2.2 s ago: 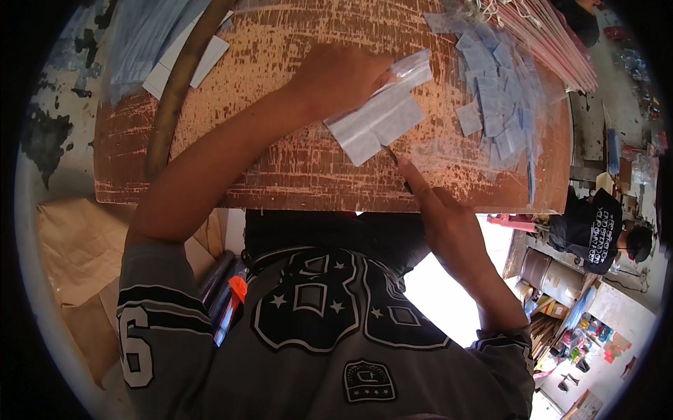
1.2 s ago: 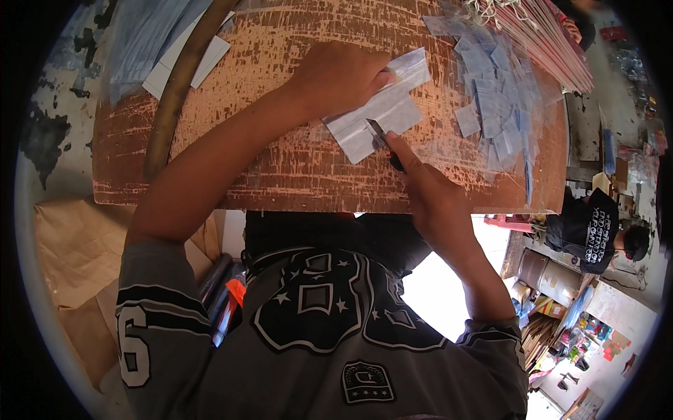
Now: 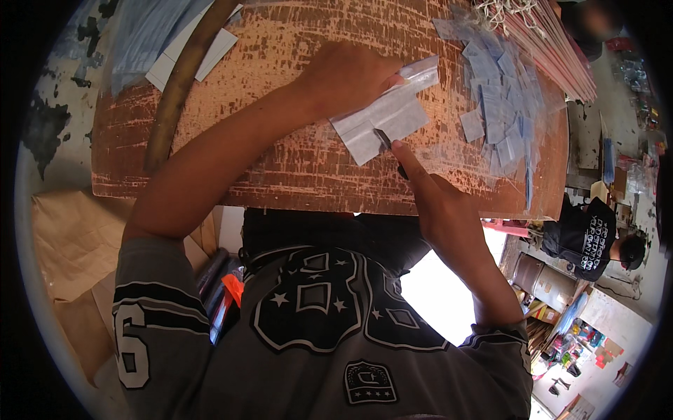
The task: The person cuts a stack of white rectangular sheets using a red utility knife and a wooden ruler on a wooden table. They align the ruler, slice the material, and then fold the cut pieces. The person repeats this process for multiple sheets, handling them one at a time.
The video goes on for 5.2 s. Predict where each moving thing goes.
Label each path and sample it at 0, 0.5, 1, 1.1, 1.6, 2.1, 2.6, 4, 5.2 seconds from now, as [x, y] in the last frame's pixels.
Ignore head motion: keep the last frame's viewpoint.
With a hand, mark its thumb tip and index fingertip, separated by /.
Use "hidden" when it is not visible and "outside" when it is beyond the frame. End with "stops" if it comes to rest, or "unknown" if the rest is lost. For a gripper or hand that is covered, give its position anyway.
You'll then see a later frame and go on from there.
red utility knife: [399, 162] [405, 174] [413, 180] [416, 165] [394, 150] [390, 152] [393, 153] [395, 155] [408, 164]
right hand: [424, 194]/[399, 145] [429, 206]/[405, 157] [436, 209]/[414, 158] [435, 199]/[418, 150] [414, 179]/[395, 136] [413, 183]/[389, 136] [413, 186]/[395, 140] [419, 186]/[396, 140] [427, 195]/[411, 145]

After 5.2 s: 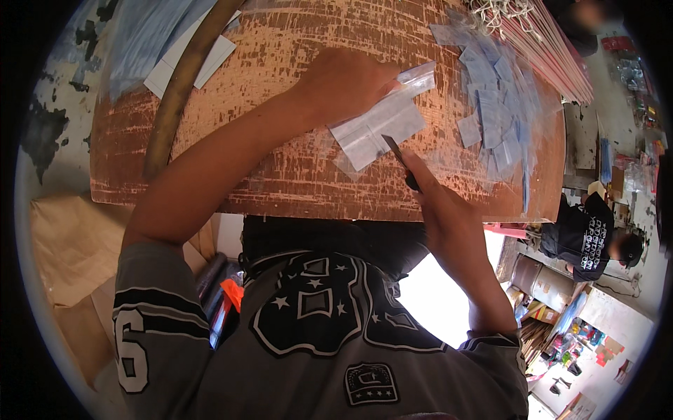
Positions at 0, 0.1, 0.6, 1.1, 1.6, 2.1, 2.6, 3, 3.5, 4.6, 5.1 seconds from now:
red utility knife: [407, 171] [399, 161] [392, 160] [392, 163] [403, 179] [485, 123] [467, 121] stops
stack of translucent white sheets: [380, 118] [381, 117] [381, 118] [380, 120] [381, 119] [382, 101] [381, 63] [378, 52] [375, 50] [379, 48] [391, 58]
left hand: [394, 88]/[388, 77] [395, 88]/[388, 79] [393, 87]/[388, 79] [393, 89]/[382, 84] [393, 87]/[383, 80] [395, 76]/[380, 72] [381, 32]/[371, 40] [373, 26]/[363, 34] [368, 20]/[355, 36] [375, 19]/[372, 32] [388, 32]/[383, 38]
right hand: [425, 202]/[410, 152] [415, 191]/[401, 147] [410, 190]/[393, 144] [419, 193]/[394, 145] [430, 211]/[404, 163] [479, 137]/[495, 118] [412, 111]/[414, 97] [370, 97]/[371, 97] [370, 98]/[371, 87] [363, 89]/[359, 110] [370, 101]/[361, 137]

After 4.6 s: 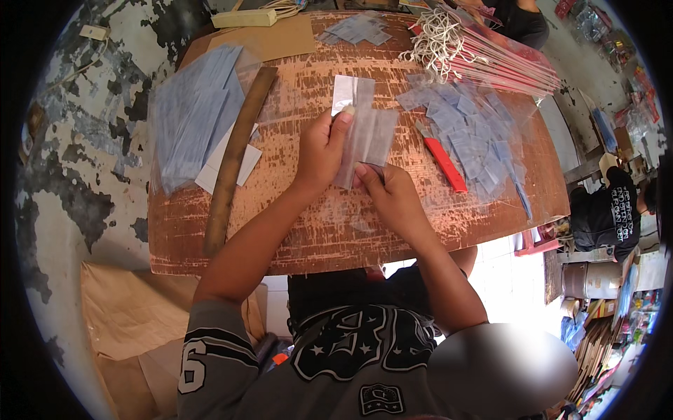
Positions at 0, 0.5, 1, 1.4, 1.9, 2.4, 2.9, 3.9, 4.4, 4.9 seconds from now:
stack of translucent white sheets: [359, 132] [368, 138] [358, 130] [360, 134] [364, 140] [380, 156] [364, 136] [356, 142] [358, 147] [360, 148]
left hand: [349, 112]/[352, 121] [360, 119]/[361, 122] [348, 113]/[346, 126] [348, 114]/[349, 128] [356, 119]/[354, 130] [377, 138]/[372, 145] [354, 114]/[355, 126] [349, 120]/[347, 130] [350, 126]/[347, 138] [351, 128]/[350, 136]
right hand: [356, 167]/[359, 183] [362, 174]/[364, 203] [362, 162]/[363, 183] [359, 170]/[362, 172] [361, 173]/[367, 188] [370, 195]/[375, 205] [364, 170]/[365, 186] [357, 171]/[358, 184] [354, 178]/[355, 194] [354, 180]/[359, 199]

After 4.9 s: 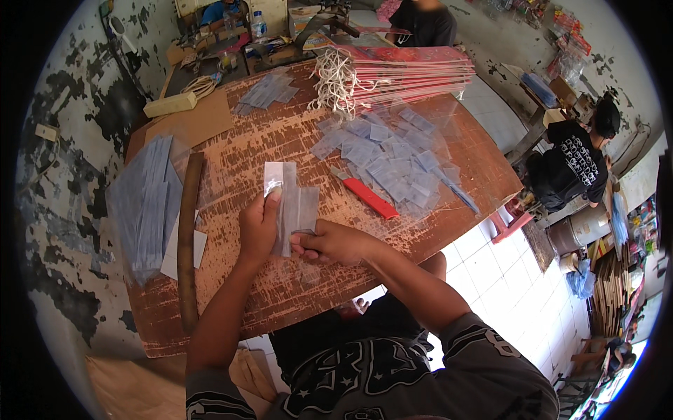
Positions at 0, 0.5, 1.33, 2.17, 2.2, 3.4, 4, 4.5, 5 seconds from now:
stack of translucent white sheets: [288, 208] [273, 200] [265, 190] [253, 185] [253, 184] [228, 167] [261, 184] [289, 194] [287, 225]
left hand: [276, 193]/[280, 199] [258, 186]/[268, 197] [245, 180]/[261, 178] [245, 171]/[254, 176] [244, 170]/[254, 176] [220, 144]/[226, 141] [244, 167]/[262, 162] [248, 197]/[252, 185] [275, 232]/[262, 213]
right hand: [290, 239]/[300, 254] [282, 226]/[294, 241] [279, 217]/[285, 220] [279, 215]/[282, 217] [278, 214]/[281, 216] [320, 202]/[315, 189] [310, 184]/[310, 180] [314, 199]/[319, 204] [311, 222]/[309, 213]

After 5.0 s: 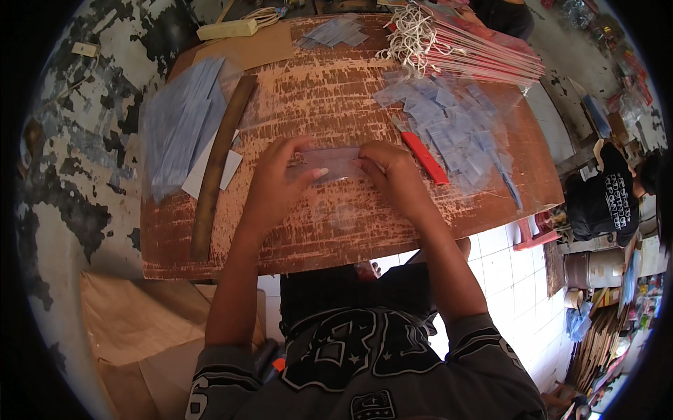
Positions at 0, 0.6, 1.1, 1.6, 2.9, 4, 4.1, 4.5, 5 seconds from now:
stack of translucent white sheets: [332, 164] [334, 166] [332, 164] [336, 169] [340, 182] [332, 186] [331, 160] [319, 157] [301, 50]
left hand: [319, 168]/[309, 145] [323, 165]/[316, 150] [307, 154]/[313, 148] [306, 160]/[319, 153] [297, 192]/[298, 183] [271, 177]/[299, 168] [262, 174]/[295, 156] [307, 170]/[299, 144] [289, 41]/[294, 45]
right hand: [358, 167]/[359, 157] [356, 166]/[351, 153] [363, 156]/[358, 161] [379, 148]/[367, 159] [378, 178]/[378, 167] [374, 207]/[372, 205] [375, 193]/[373, 191] [345, 206]/[351, 196] [368, 202]/[369, 194]

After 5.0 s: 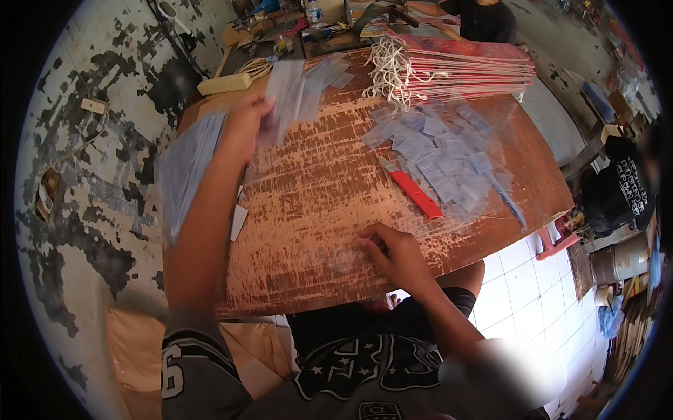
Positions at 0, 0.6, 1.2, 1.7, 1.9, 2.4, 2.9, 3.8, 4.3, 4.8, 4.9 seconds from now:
stack of translucent white sheets: [287, 102] [325, 82] stops
left hand: [271, 99]/[277, 101] [297, 82]/[287, 73] [330, 105]/[336, 98] [331, 98]/[331, 90] [332, 95]/[329, 85] [354, 128]/[356, 121] [386, 205]/[426, 220] [357, 242]/[404, 248] [193, 181]/[173, 183] [204, 192]/[176, 197] [202, 191]/[174, 196]
right hand: [363, 244]/[365, 235] [363, 247]/[364, 240] [361, 249]/[361, 242] [360, 250]/[361, 243] [361, 249]/[362, 243] [364, 241]/[363, 234] [305, 299]/[291, 245] [362, 233]/[368, 155] [384, 246]/[388, 209] [380, 250]/[383, 214] [379, 249]/[381, 214]

